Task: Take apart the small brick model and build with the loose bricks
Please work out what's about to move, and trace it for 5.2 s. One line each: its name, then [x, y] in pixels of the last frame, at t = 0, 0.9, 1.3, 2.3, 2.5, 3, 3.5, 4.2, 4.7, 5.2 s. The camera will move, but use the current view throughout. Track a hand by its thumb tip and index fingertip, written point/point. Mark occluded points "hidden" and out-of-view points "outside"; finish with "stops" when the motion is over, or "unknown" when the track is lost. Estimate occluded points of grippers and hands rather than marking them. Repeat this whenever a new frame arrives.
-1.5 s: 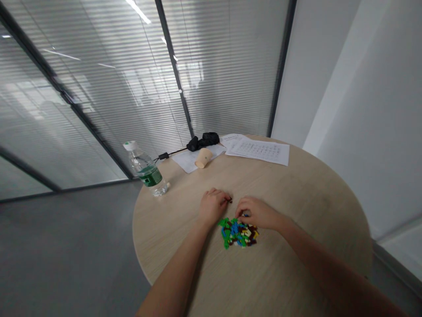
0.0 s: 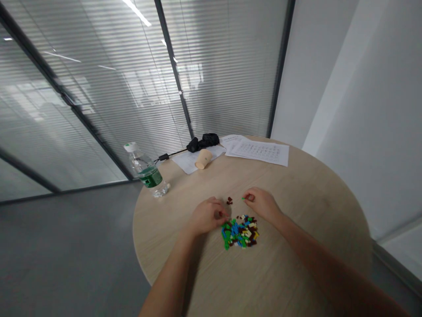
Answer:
left hand: [227, 219]/[228, 220] [223, 221]/[227, 225] [226, 224]/[227, 226] [225, 205]/[227, 205] [221, 212]/[217, 217] [227, 224]/[221, 225] [218, 208]/[222, 208] [228, 204]/[228, 201] [223, 204]/[223, 200] [219, 205]/[221, 205]
right hand: [246, 200]/[244, 199] [244, 201]/[240, 201] [243, 200]/[240, 201] [249, 196]/[245, 193] [248, 199]/[245, 198] [242, 200]/[237, 199] [244, 201]/[238, 200] [235, 205]/[224, 198] [240, 214]/[236, 215] [238, 212]/[236, 215]

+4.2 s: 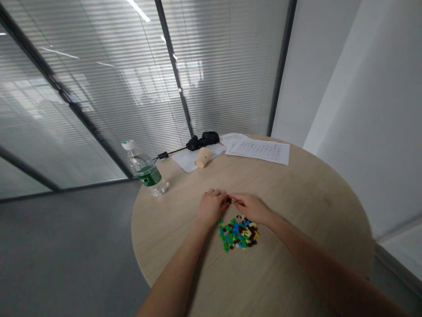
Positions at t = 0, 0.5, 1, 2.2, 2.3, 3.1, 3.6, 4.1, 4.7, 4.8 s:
small green brick: hidden hidden [220, 221] [221, 221] [222, 221] [233, 206] [249, 193] [246, 196] hidden hidden
left hand: [228, 203]/[228, 200] [222, 204]/[222, 199] [218, 204]/[221, 204] [219, 223]/[222, 220] [220, 224]/[223, 220] [234, 208]/[233, 210] [220, 215]/[222, 216] [218, 221]/[220, 222] [234, 206]/[232, 210] [235, 206]/[235, 209]
right hand: [235, 204]/[224, 197] [240, 213]/[236, 214] [238, 211]/[236, 214] [239, 213]/[238, 214] [239, 215]/[238, 218] [232, 208]/[232, 207] [250, 196]/[247, 195] [249, 198]/[246, 197] [231, 209]/[231, 207] [233, 207]/[232, 205]

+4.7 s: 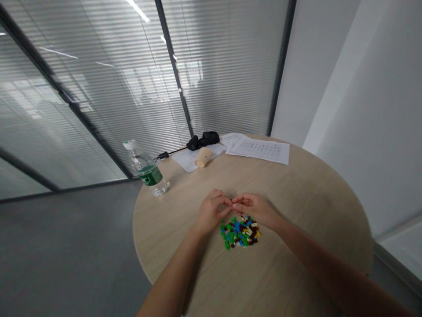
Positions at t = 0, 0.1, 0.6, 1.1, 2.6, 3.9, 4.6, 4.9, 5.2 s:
left hand: [234, 205]/[232, 209] [236, 205]/[235, 208] [232, 221]/[235, 221] [237, 234]/[240, 227] [228, 214]/[230, 216] [229, 205]/[230, 201] [230, 199]/[232, 201] [226, 199]/[228, 199] [226, 199]/[228, 199]
right hand: [232, 208]/[232, 206] [234, 206]/[233, 204] [249, 197]/[245, 196] [244, 198]/[242, 198] [243, 219]/[242, 223] [239, 209]/[238, 210] [237, 206]/[234, 204] [238, 220]/[233, 220] [237, 218]/[236, 222]

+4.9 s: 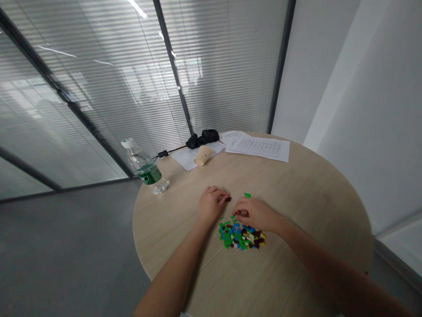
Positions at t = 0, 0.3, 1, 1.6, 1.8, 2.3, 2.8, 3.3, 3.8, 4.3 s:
left hand: [226, 197]/[227, 197] [226, 197]/[227, 197] [225, 197]/[228, 198] [229, 216]/[233, 218] [230, 218]/[233, 220] [225, 209]/[229, 210] [233, 201]/[233, 207] [210, 194]/[210, 197] [210, 196]/[211, 196] [222, 216]/[226, 215]
right hand: [237, 218]/[233, 218] [237, 216]/[235, 219] [245, 197]/[243, 196] [246, 195]/[244, 193] [238, 210]/[238, 212] [237, 215]/[236, 216] [236, 203]/[234, 204] [239, 216]/[239, 215] [244, 205]/[242, 206] [250, 196]/[249, 196]

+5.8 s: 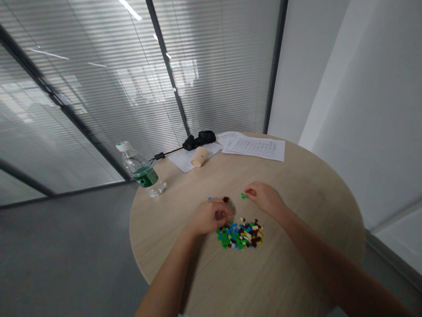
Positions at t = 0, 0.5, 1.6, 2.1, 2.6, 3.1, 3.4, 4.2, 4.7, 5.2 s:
small blue brick: hidden hidden hidden [232, 226] [232, 215] [228, 204] [210, 200] hidden hidden hidden
small brown brick: hidden hidden hidden hidden hidden [244, 220] [244, 220] [242, 219] [233, 203] [226, 199]
left hand: [229, 220]/[231, 220] [230, 223]/[232, 227] [224, 210]/[225, 211] [218, 210]/[220, 211] [226, 208]/[225, 208] [224, 205]/[227, 202] [208, 200]/[210, 197] [224, 201]/[226, 201] [231, 203]/[232, 204] [223, 198]/[223, 198]
right hand: [246, 193]/[245, 194] [240, 212]/[240, 213] [231, 211]/[229, 207] [235, 227]/[233, 228] [235, 215]/[232, 215] [232, 206]/[228, 204] [246, 217]/[242, 219] [244, 218]/[242, 220] [235, 202]/[232, 204] [235, 213]/[232, 214]

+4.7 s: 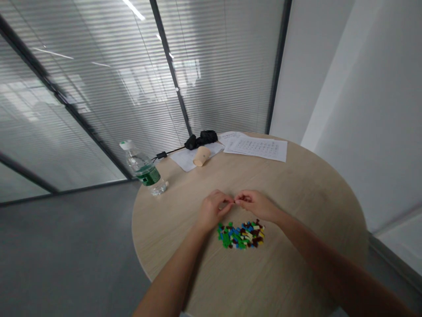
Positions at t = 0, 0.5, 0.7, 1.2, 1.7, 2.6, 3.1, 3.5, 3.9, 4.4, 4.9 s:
small brown brick: [235, 203] [227, 198] [227, 199] [228, 198] hidden hidden hidden hidden hidden hidden hidden
left hand: [232, 202]/[233, 204] [224, 198]/[224, 197] [224, 196]/[224, 197] [225, 201]/[226, 202] [228, 220]/[229, 217] [230, 213]/[230, 215] [229, 208]/[231, 207] [217, 217]/[222, 221] [217, 227]/[223, 228] [217, 212]/[220, 213] [229, 207]/[231, 202]
right hand: [237, 202]/[234, 204] [237, 212]/[233, 214] [233, 224]/[228, 225] [232, 223]/[230, 226] [243, 199]/[242, 200] [235, 208]/[233, 209] [241, 199]/[239, 198] [248, 194]/[244, 194] [246, 194]/[243, 193] [242, 195]/[239, 195] [238, 198]/[236, 196]

